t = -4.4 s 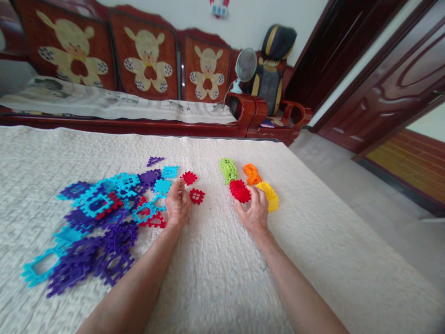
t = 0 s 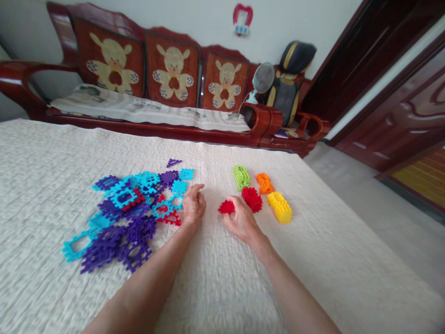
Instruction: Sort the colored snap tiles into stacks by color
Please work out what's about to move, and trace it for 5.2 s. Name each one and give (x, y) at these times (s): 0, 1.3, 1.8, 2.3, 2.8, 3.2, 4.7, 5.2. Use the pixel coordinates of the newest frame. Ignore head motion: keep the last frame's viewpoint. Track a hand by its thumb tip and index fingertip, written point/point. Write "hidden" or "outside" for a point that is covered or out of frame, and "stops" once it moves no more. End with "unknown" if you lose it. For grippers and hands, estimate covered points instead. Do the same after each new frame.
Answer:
solid red square tile: (227, 208) (257, 205) stops
light blue square frame tile: (124, 197) (124, 197) (124, 197) (124, 197) (116, 207) hidden hidden hidden
light blue tile with round hole: (163, 209) (163, 209) (163, 209) (163, 209) (163, 209) (163, 209) (161, 210) (171, 216)
left hand: (198, 194)/(203, 186) (202, 196)/(207, 192) (202, 196)/(207, 192) (203, 198)/(210, 193) (139, 197)/(140, 193) (133, 202)/(132, 198) (158, 197)/(163, 193) unknown
right hand: (228, 214)/(225, 200) (254, 212)/(266, 201) (251, 216)/(258, 204) (232, 222)/(227, 215) (232, 222)/(228, 220) stops

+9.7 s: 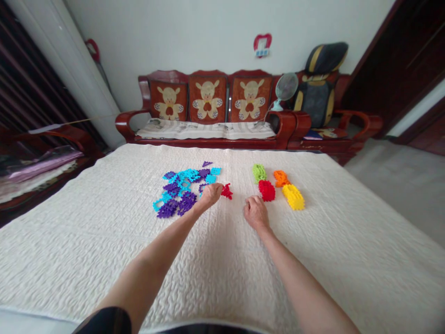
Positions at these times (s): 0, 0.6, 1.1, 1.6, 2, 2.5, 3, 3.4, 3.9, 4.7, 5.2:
red triangle tile: (225, 190) (233, 192) (237, 191) (237, 191) (236, 191) (242, 185) (237, 186) (238, 187) (267, 200) (267, 205) (269, 199)
left hand: (219, 188)/(220, 195) (229, 188)/(228, 188) (226, 181)/(230, 179) (226, 181)/(230, 178) (230, 182)/(233, 179) (235, 179)/(236, 179) (238, 180)/(239, 182) (237, 179)/(238, 179) (228, 175)/(228, 174) stops
right hand: (249, 205)/(245, 203) (249, 205)/(245, 203) (250, 205)/(245, 203) (241, 197)/(240, 187) (241, 193)/(237, 189) (246, 188)/(244, 187) (244, 190)/(241, 183) (244, 190)/(239, 186) (277, 204)/(269, 197) (270, 210)/(268, 203) (275, 203)/(268, 200)

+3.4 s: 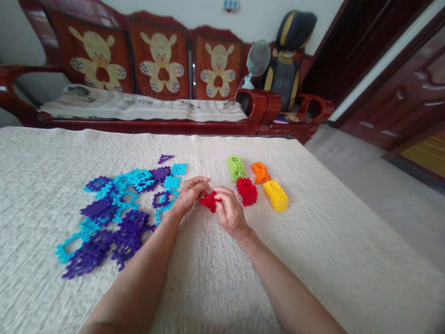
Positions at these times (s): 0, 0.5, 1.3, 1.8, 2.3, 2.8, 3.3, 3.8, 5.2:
red triangle tile: (211, 199) (249, 207) (250, 215) (251, 206) (250, 205) (246, 206) (249, 204) (249, 204) hidden
red triangle tile: (206, 201) (206, 201) (206, 201) (206, 201) (206, 201) (206, 201) (207, 200) (216, 201) (252, 213)
left hand: (209, 183)/(210, 182) (196, 177)/(196, 175) stops
right hand: (220, 202)/(213, 197) (262, 213)/(251, 202) (254, 220)/(251, 212) (259, 210)/(251, 206) (260, 209)/(257, 207) (249, 213)/(244, 208) (209, 205)/(205, 199) (218, 209)/(219, 197) (250, 212)/(253, 210)

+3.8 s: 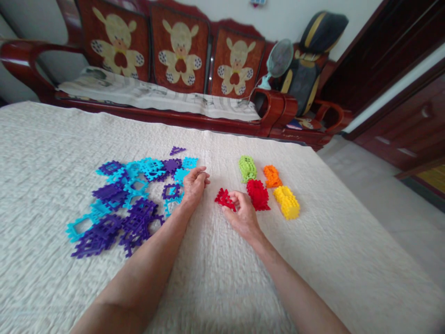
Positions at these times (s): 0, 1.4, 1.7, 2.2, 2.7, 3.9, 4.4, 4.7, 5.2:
red triangle tile: (227, 200) (262, 217) (262, 209) (262, 208) (262, 207) hidden hidden hidden hidden
red triangle tile: (221, 198) (221, 198) (221, 198) (221, 198) (222, 197) (248, 210) (263, 209) stops
right hand: (227, 208)/(229, 196) (260, 215)/(264, 214) (262, 209)/(267, 207) (251, 212)/(250, 212) (224, 203)/(220, 197) (241, 217)/(249, 199) (254, 214)/(268, 202) (253, 218)/(259, 204) (228, 210)/(221, 200)

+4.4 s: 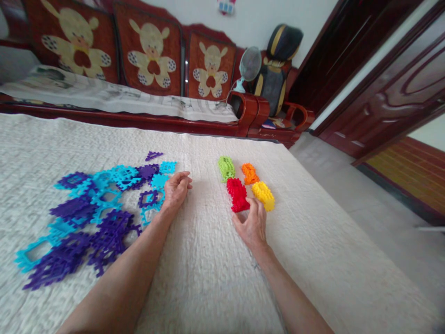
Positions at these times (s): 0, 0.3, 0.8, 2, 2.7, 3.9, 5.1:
purple triangle tile: (153, 155) (153, 155) (153, 155) (154, 154) (152, 165) (177, 160) (211, 167)
solid purple square tile: (147, 172) (147, 172) (147, 172) hidden (148, 171) (168, 168) (187, 167)
purple tile with round hole: hidden hidden hidden hidden hidden (171, 159) (193, 166)
left hand: (188, 178)/(189, 174) (188, 179)/(191, 175) (188, 178)/(189, 174) (158, 162)/(162, 157) (145, 166)/(153, 161) (169, 161)/(173, 156) (190, 161)/(192, 152)
right hand: (234, 211)/(245, 197) (232, 214)/(236, 200) (208, 210)/(200, 201) (199, 192)/(194, 188) stops

